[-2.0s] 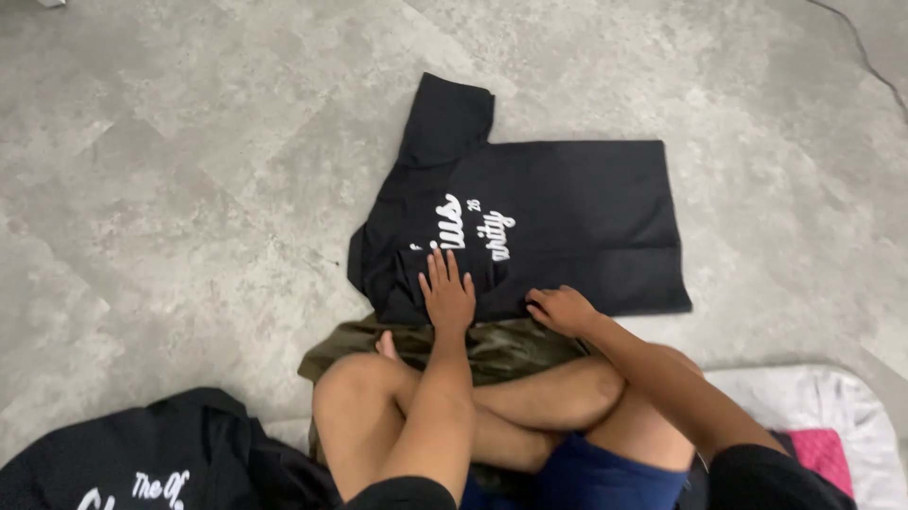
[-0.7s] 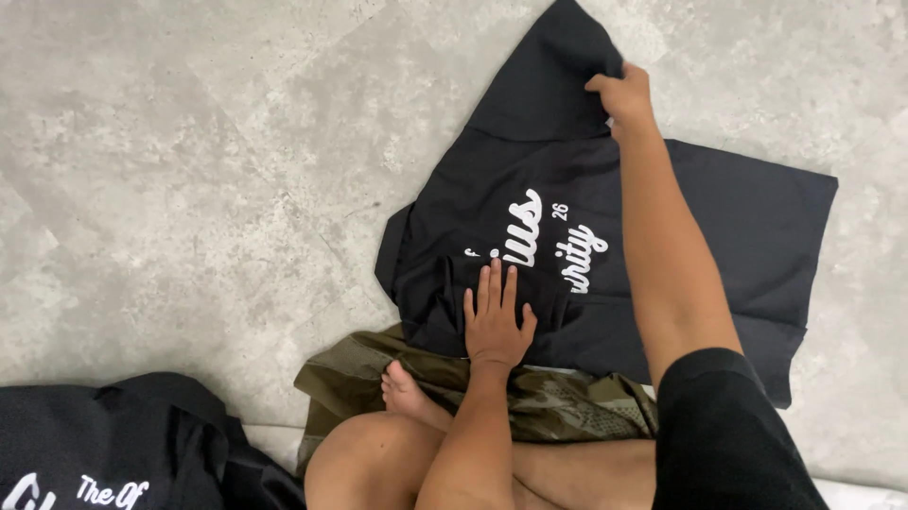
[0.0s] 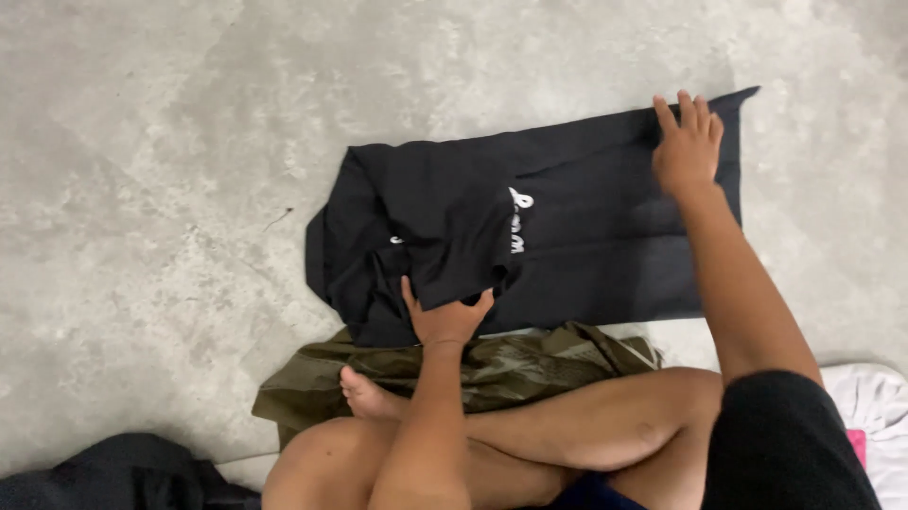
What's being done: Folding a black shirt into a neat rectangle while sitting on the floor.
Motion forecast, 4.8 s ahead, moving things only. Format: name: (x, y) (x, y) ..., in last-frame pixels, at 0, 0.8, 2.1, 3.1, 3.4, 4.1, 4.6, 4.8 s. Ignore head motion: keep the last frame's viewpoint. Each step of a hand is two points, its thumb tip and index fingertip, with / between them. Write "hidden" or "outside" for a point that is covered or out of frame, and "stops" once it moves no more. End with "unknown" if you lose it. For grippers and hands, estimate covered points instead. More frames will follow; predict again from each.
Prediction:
black button-up shirt with white lettering: (532, 227) (534, 249) (551, 276) (541, 291) (544, 311) (538, 297) (531, 258) (529, 250)
left hand: (492, 288)/(453, 260) (415, 312)/(378, 326) (415, 321)/(377, 310) (406, 331)/(399, 334) (408, 340)/(414, 321) (411, 296)/(396, 281) (399, 218)/(385, 218) (392, 213)/(383, 222)
right hand: (666, 147)/(659, 101) (718, 209)/(746, 196) (482, 337)/(489, 303) (512, 342)/(504, 327) (524, 332)/(522, 327) (484, 310)/(496, 276) (474, 217)/(477, 202) (475, 204)/(490, 185)

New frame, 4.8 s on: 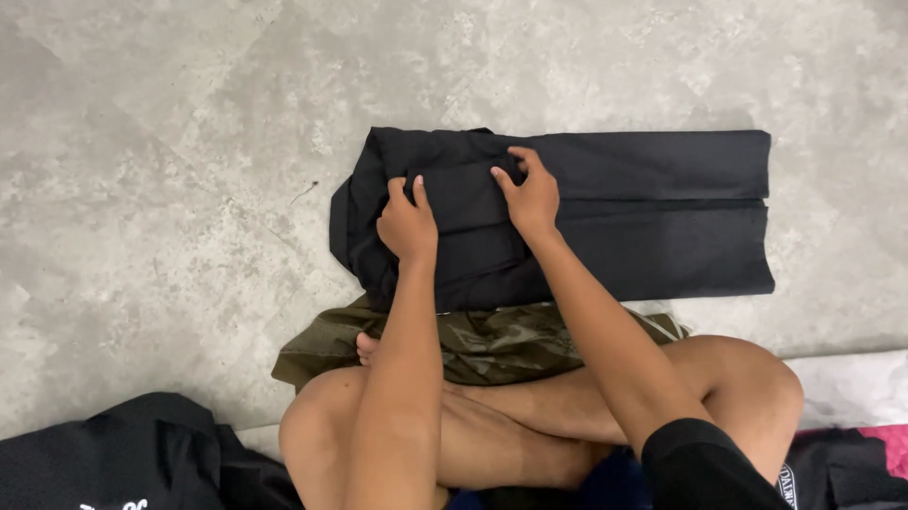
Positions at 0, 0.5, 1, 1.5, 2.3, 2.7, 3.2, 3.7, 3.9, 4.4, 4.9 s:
black button-up shirt with white lettering: (550, 215) (552, 219) (550, 220) (527, 211) (518, 213) (515, 212) (510, 211) (515, 211) (516, 209) (508, 205) (487, 224)
left hand: (417, 180)/(408, 189) (460, 217)/(445, 186) (461, 218)/(446, 187) (428, 215)/(413, 184) (428, 216)/(412, 186) (428, 216)/(412, 186) (427, 215)/(412, 184) (427, 213)/(412, 181) (451, 204)/(445, 164) (482, 208)/(475, 178) (446, 229)/(438, 193)
right hand: (497, 171)/(511, 153) (503, 198)/(508, 160) (682, 187)/(701, 158) (601, 194)/(617, 152) (704, 198)/(738, 187) (711, 207)/(728, 212) (713, 175)/(740, 171) (704, 172)/(743, 147) (571, 193)/(587, 153) (702, 179)/(743, 166) (673, 212)/(689, 210)

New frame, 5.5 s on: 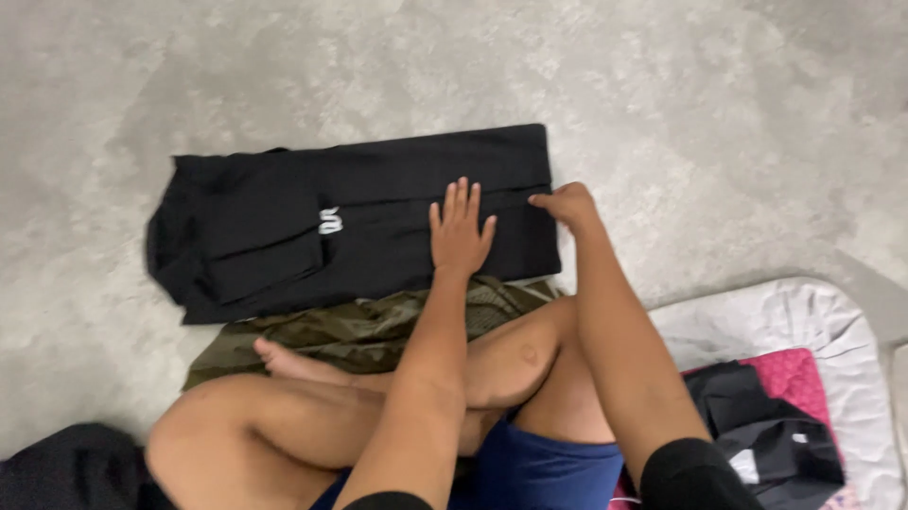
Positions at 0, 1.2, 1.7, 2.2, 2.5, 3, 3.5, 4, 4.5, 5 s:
black button-up shirt with white lettering: (357, 220) (366, 223) (365, 224) (343, 224) (310, 224) (314, 230) (320, 236) (316, 236) (323, 221) (357, 217)
left hand: (492, 220)/(476, 187) (497, 222)/(483, 190) (498, 224)/(485, 190) (484, 213)/(476, 188) (401, 200)/(413, 197) (434, 238)/(398, 236) (431, 272)/(419, 248) (446, 241)/(434, 209) (467, 205)/(458, 182) (481, 195)/(483, 187)
right hand: (533, 201)/(551, 204) (527, 200)/(549, 188) (537, 178)/(552, 173) (499, 175)/(501, 159) (409, 214)/(413, 188) (463, 250)/(477, 250) (485, 252)/(487, 236) (460, 248)/(477, 239) (470, 220)/(471, 214) (490, 213)/(484, 213)

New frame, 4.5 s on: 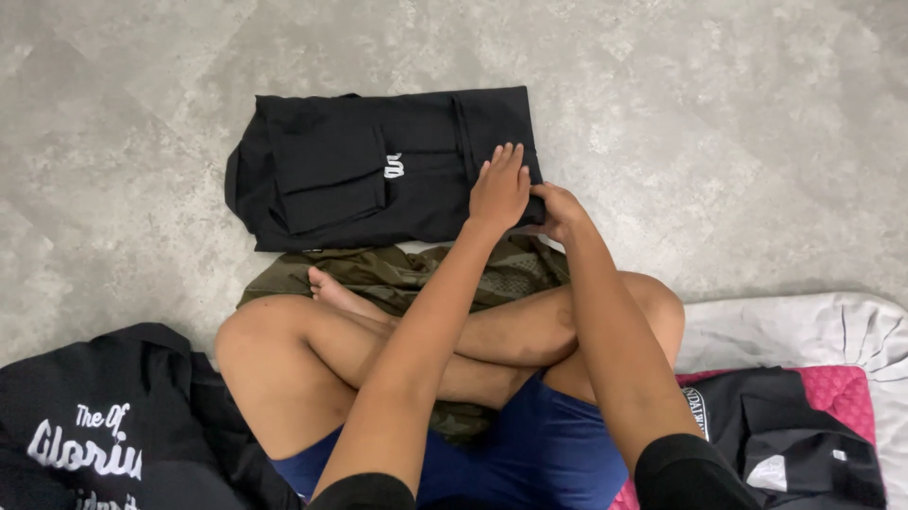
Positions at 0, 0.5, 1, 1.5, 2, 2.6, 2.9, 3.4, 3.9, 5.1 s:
black button-up shirt with white lettering: (386, 167) (416, 172) (436, 173) (473, 159) (417, 162) (464, 159) (454, 140) (453, 152) (456, 136) (479, 148)
left hand: (525, 168)/(518, 147) (538, 163)/(540, 158) (560, 160)/(541, 142) (556, 114)/(564, 100) (380, 148)/(397, 146) (371, 182)/(423, 175) (387, 198)/(390, 197) (387, 209)/(387, 218) (392, 132)/(363, 139) (432, 177)/(414, 173)
right hand: (524, 186)/(524, 183) (541, 189)/(536, 188) (542, 173)/(541, 165) (537, 160)/(540, 140) (460, 165)/(463, 141) (520, 172)/(533, 174) (474, 198)/(484, 224) (490, 251)/(493, 252) (530, 109)/(544, 86) (528, 158)/(542, 157)

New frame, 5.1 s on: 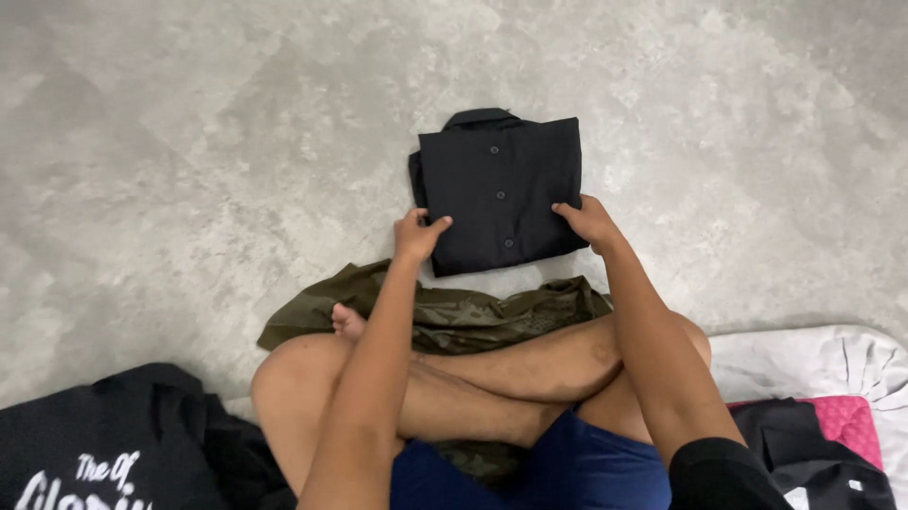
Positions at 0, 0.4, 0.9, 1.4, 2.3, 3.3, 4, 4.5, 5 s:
black button-up shirt with white lettering: (499, 193) (496, 248) (492, 253) (487, 255) (480, 255) (486, 252) (612, 236) outside outside
left hand: (452, 219)/(431, 214) (425, 267)/(413, 255) (431, 239)/(410, 242) (412, 244)/(397, 242) (515, 223)/(494, 222) (434, 240)/(403, 244) (557, 217)/(522, 184) (906, 473)/(891, 427) (818, 498)/(754, 421)
right hand: (548, 204)/(558, 201) (560, 252)/(563, 247) (554, 230)/(564, 219) (550, 237)/(565, 212) (529, 253)/(539, 225) (526, 232)/(543, 222) (676, 241)/(691, 215) outside outside

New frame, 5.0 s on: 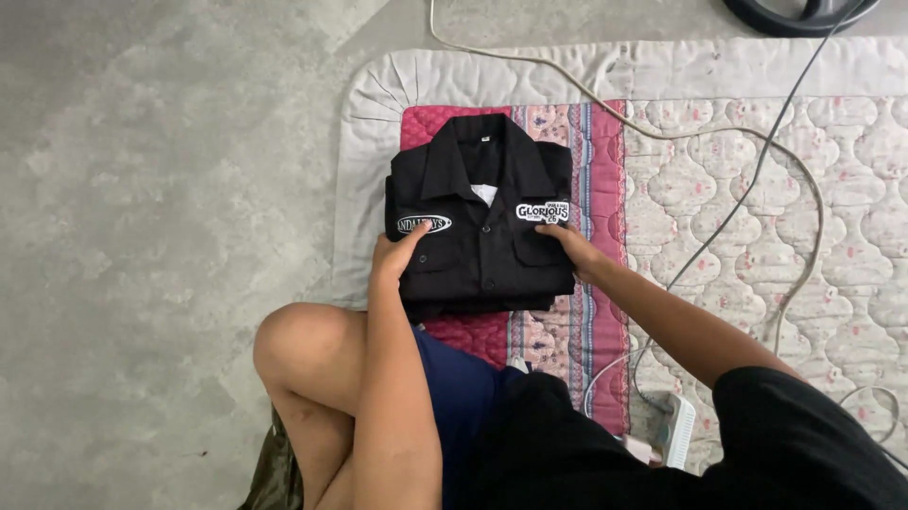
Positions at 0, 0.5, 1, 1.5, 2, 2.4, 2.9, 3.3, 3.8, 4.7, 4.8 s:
black button-up shirt with white lettering: (482, 213) (521, 223) (607, 241) (609, 240) (608, 244) (602, 232) stops
folded black collared shirt: (482, 306) (506, 317) (572, 333) (572, 332) (569, 334) hidden hidden hidden hidden hidden hidden
left hand: (438, 222)/(398, 232) (483, 232)/(449, 220) (576, 231)/(532, 216) (572, 229)/(533, 217) (555, 233)/(541, 219) (562, 222)/(545, 181) (597, 252)/(588, 200) (593, 260)/(585, 201) (589, 238)/(583, 198) (567, 205)/(544, 169) (585, 198)/(572, 153)
right hand: (534, 230)/(544, 225) (563, 246)/(570, 238) (646, 264)/(651, 260) (646, 258)/(650, 258) (656, 261)/(652, 255) (667, 247)/(712, 207) (607, 261)/(621, 218) (605, 254)/(621, 208) (607, 253)/(622, 207) (645, 213)/(664, 179) (649, 202)/(680, 162)

